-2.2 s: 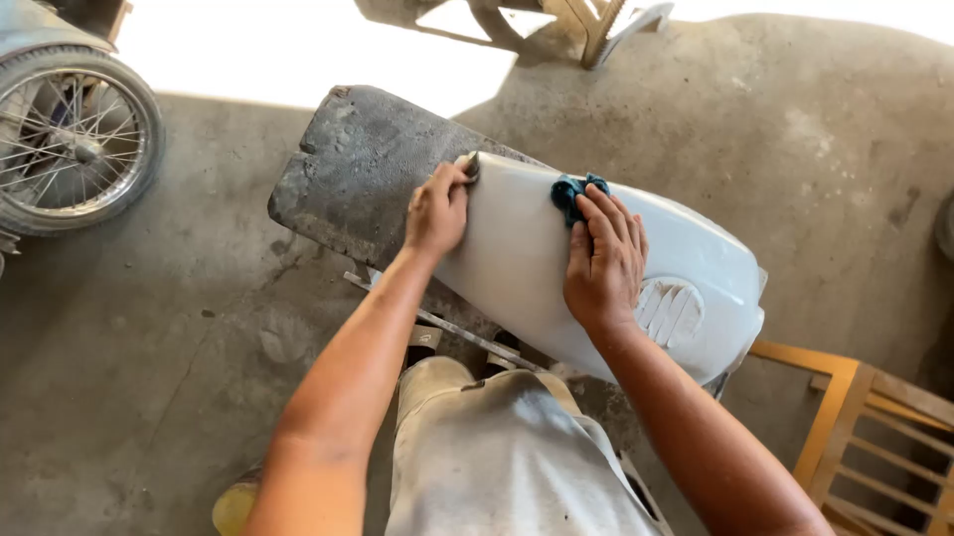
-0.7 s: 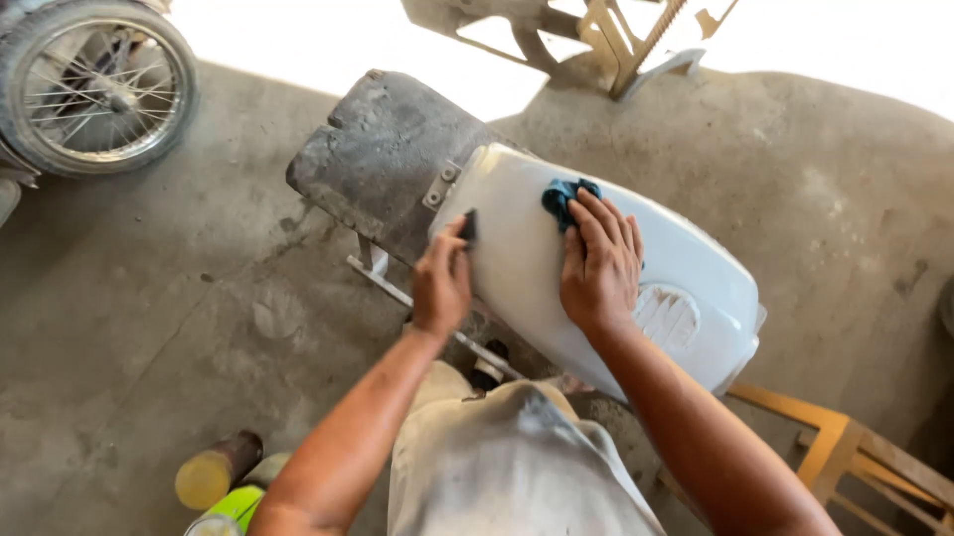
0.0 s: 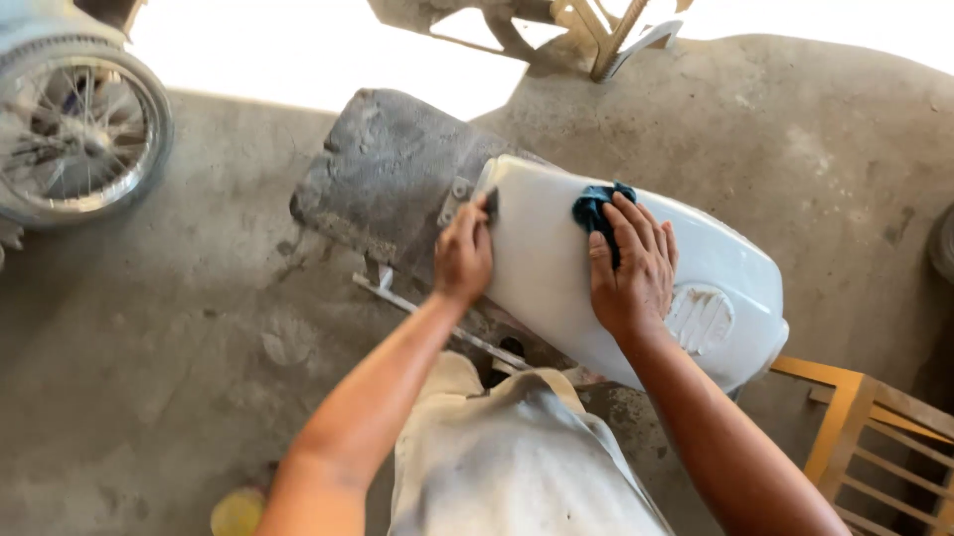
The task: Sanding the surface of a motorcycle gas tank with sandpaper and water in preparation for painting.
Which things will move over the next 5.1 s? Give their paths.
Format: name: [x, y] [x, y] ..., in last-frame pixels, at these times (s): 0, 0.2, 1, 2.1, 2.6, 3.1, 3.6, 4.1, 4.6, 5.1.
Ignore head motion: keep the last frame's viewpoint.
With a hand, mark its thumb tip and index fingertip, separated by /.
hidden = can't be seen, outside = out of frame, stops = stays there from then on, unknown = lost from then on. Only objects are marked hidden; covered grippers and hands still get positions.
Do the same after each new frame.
dark sandpaper piece: [490, 204] [487, 261] [440, 160] [535, 182] [600, 305] [535, 269] [470, 216] [484, 190] [531, 202] [581, 214]
teal blue rag: [601, 211] [578, 199] [549, 228] [624, 200] [620, 203] [619, 205] [619, 193] [613, 182] [615, 185] [625, 184]
left hand: [481, 230]/[483, 226] [468, 279]/[470, 274] [426, 174]/[428, 173] [529, 198]/[534, 171] [579, 325]/[584, 307] [527, 292]/[535, 271] [462, 229]/[464, 230] [476, 206]/[476, 204] [522, 227]/[533, 209] [572, 248]/[587, 239]
right hand: [597, 236]/[608, 204] [548, 199]/[569, 166] [498, 231]/[508, 206] [604, 235]/[622, 199] [621, 225]/[611, 189] [616, 228]/[612, 194] [594, 233]/[617, 187] [596, 222]/[609, 186] [607, 216]/[621, 185] [614, 209]/[633, 185]

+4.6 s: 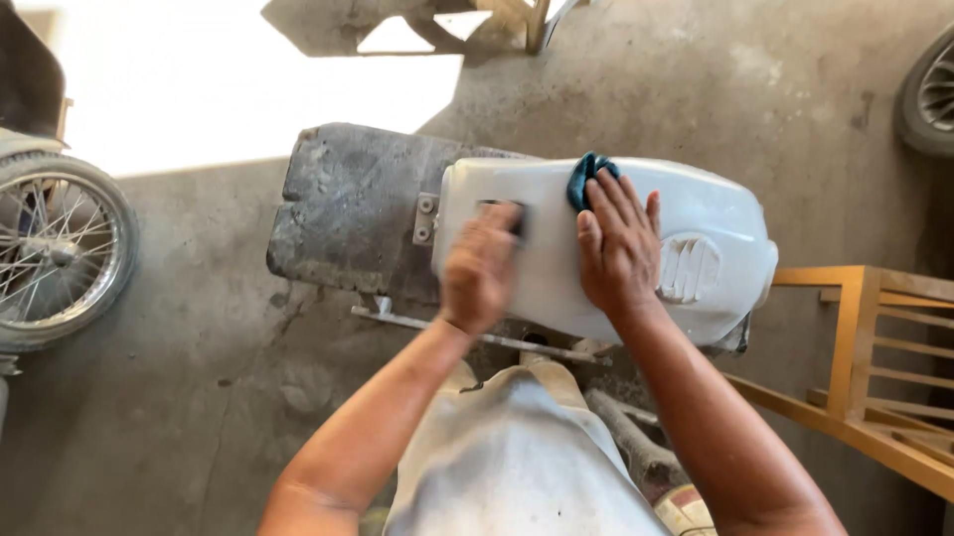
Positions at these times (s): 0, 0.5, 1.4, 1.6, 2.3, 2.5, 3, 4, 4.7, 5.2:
dark sandpaper piece: [508, 217] [561, 220] [458, 166] [482, 190] [379, 262] [374, 254] [401, 212] [541, 186] [632, 284] [611, 278]
teal blue rag: [589, 183] [598, 180] [597, 179] [601, 172] [456, 244] [435, 267] [536, 244] [723, 238] [710, 351] [584, 356]
left hand: [505, 244]/[512, 224] [560, 256]/[572, 244] [452, 166]/[458, 163] [479, 216]/[481, 212] [372, 270]/[372, 267] [362, 266]/[365, 264] [384, 228]/[386, 227] [532, 210]/[539, 204] [610, 278]/[619, 273] [594, 361]/[599, 333]
right hand: [587, 216]/[594, 181] [592, 209]/[606, 178] [593, 204]/[610, 176] [585, 198]/[608, 172] [434, 270]/[436, 232] [446, 288]/[446, 262] [548, 248]/[546, 214] [712, 258]/[733, 229] [732, 344]/[721, 311] [611, 289]/[607, 280]

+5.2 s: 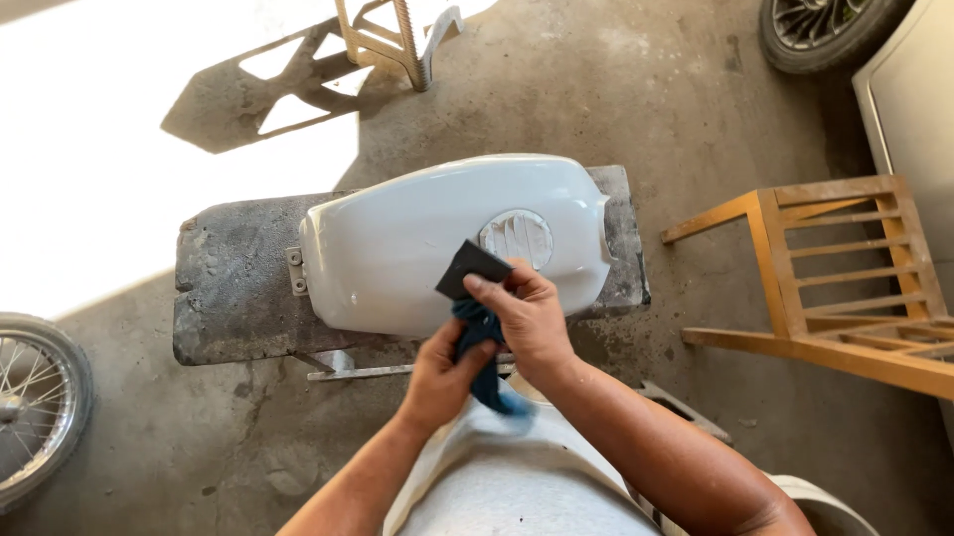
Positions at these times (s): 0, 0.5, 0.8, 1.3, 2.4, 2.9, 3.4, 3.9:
dark sandpaper piece: [473, 271] [548, 214] [551, 216] [557, 187] [550, 215] [546, 202] [553, 197] [570, 191]
teal blue rag: [483, 350] [401, 204] [434, 194] [443, 201] [438, 203] [414, 209] [406, 212] [405, 214]
left hand: [492, 351]/[491, 324] [441, 209]/[433, 172] [482, 190]/[477, 158] [489, 189]/[481, 163] [478, 192]/[481, 160] [445, 192]/[440, 163] [437, 192]/[432, 164] [436, 192]/[430, 165]
right hand: [474, 281]/[472, 274] [554, 237]/[551, 216] [562, 229]/[557, 206] [572, 206]/[564, 183] [566, 238]/[550, 213] [566, 218]/[542, 202] [579, 211]/[554, 196] [579, 197]/[560, 192]

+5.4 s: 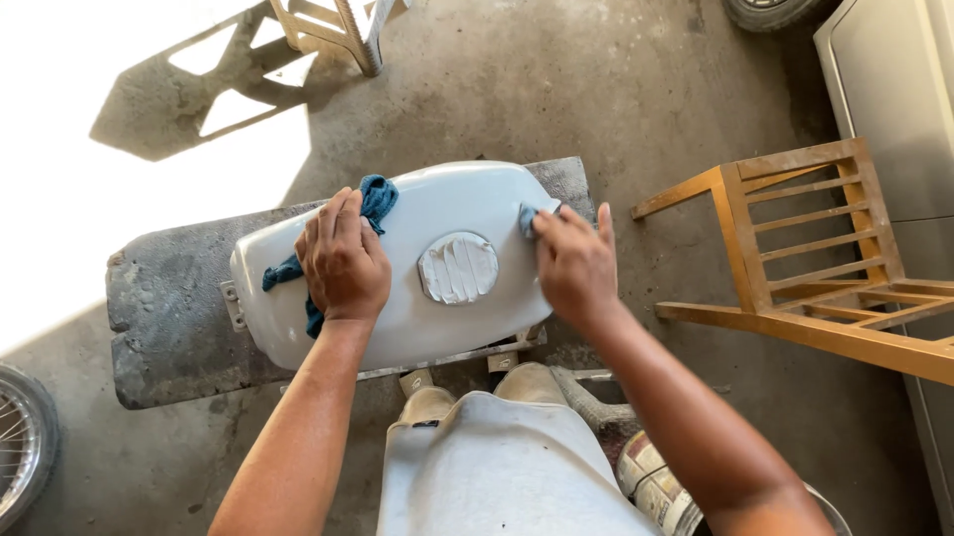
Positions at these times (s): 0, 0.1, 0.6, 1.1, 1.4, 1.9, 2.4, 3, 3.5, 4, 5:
dark sandpaper piece: [532, 220] [538, 231] [537, 209] [524, 199] [512, 261] [537, 275] [530, 251] [507, 222] [511, 211] [500, 201] [516, 207]
teal blue rag: [337, 243] [340, 249] [338, 252] [375, 255] [374, 262] [369, 246] stops
left hand: [364, 223]/[359, 197] [364, 223]/[359, 197] [369, 227]/[364, 199] [439, 237]/[404, 202] [438, 240]/[404, 203] [440, 232]/[406, 191] stops
right hand: [546, 242]/[539, 228] [544, 240]/[537, 221] [551, 219]/[537, 213] [535, 209]/[524, 194] [532, 286]/[514, 263] [543, 298]/[537, 271] [528, 278]/[530, 249] [503, 250]/[523, 206] [487, 258]/[512, 203] [492, 237]/[510, 192] [502, 248]/[521, 211]

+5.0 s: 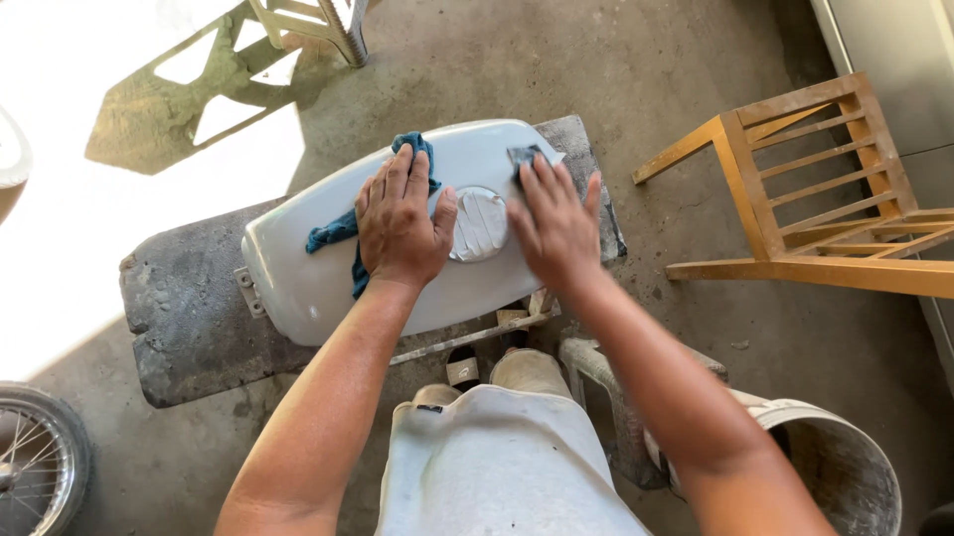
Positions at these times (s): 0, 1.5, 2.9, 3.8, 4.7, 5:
white motorcycle gas tank: [400, 234] [400, 234] [400, 234] [400, 234] [400, 234] [425, 242]
dark sandpaper piece: [525, 161] [515, 188] [487, 167] [634, 242] [602, 214] [613, 206]
teal blue rag: [380, 205] [374, 209] [371, 203] [523, 232] [249, 371] [267, 322]
left hand: [448, 187]/[416, 151] [444, 191]/[411, 154] [443, 192]/[411, 154] [566, 268]/[577, 232] [234, 355]/[228, 350] [283, 313]/[277, 311]
right hand: [514, 204]/[530, 166] [536, 201]/[525, 179] [516, 193]/[498, 163] [636, 253]/[629, 238] [604, 215]/[593, 212] [611, 209]/[599, 205]

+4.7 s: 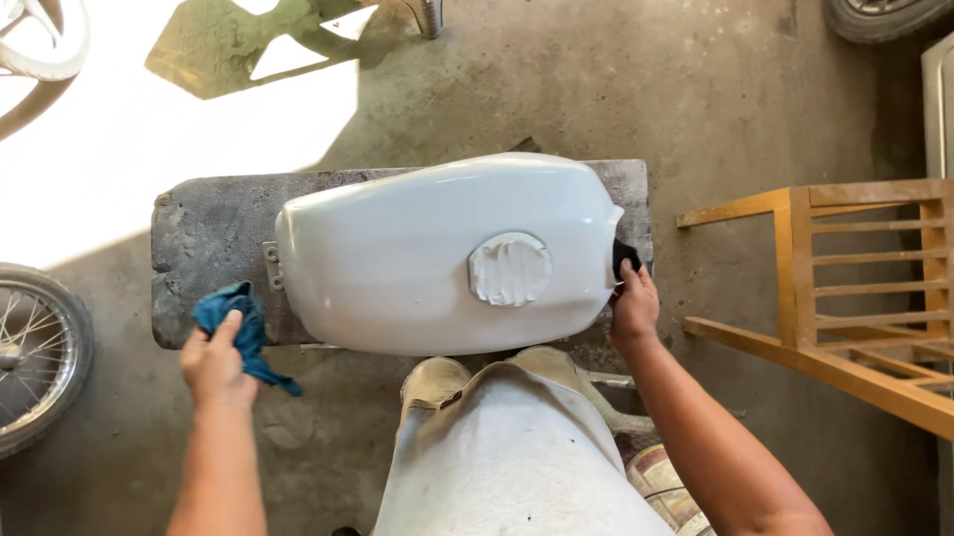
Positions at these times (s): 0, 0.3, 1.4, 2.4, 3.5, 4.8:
white motorcycle gas tank: [447, 256] [429, 251] [371, 257] [386, 283] [370, 282] [444, 326]
dark sandpaper piece: [625, 258] [638, 253] [610, 201] [627, 205] [555, 214] [522, 123]
teal blue rag: [238, 328] [268, 283] [245, 323] [282, 354] [348, 248] [483, 430]
left hand: [227, 308]/[223, 302] [285, 278]/[280, 273] [229, 250]/[256, 256] [256, 286]/[295, 292] [437, 294]/[433, 251] [489, 446]/[473, 426]
right hand: [626, 260]/[616, 253] [635, 256]/[624, 247] [604, 201]/[597, 202] [624, 207]/[619, 203] [559, 239]/[558, 212] [534, 123]/[527, 125]

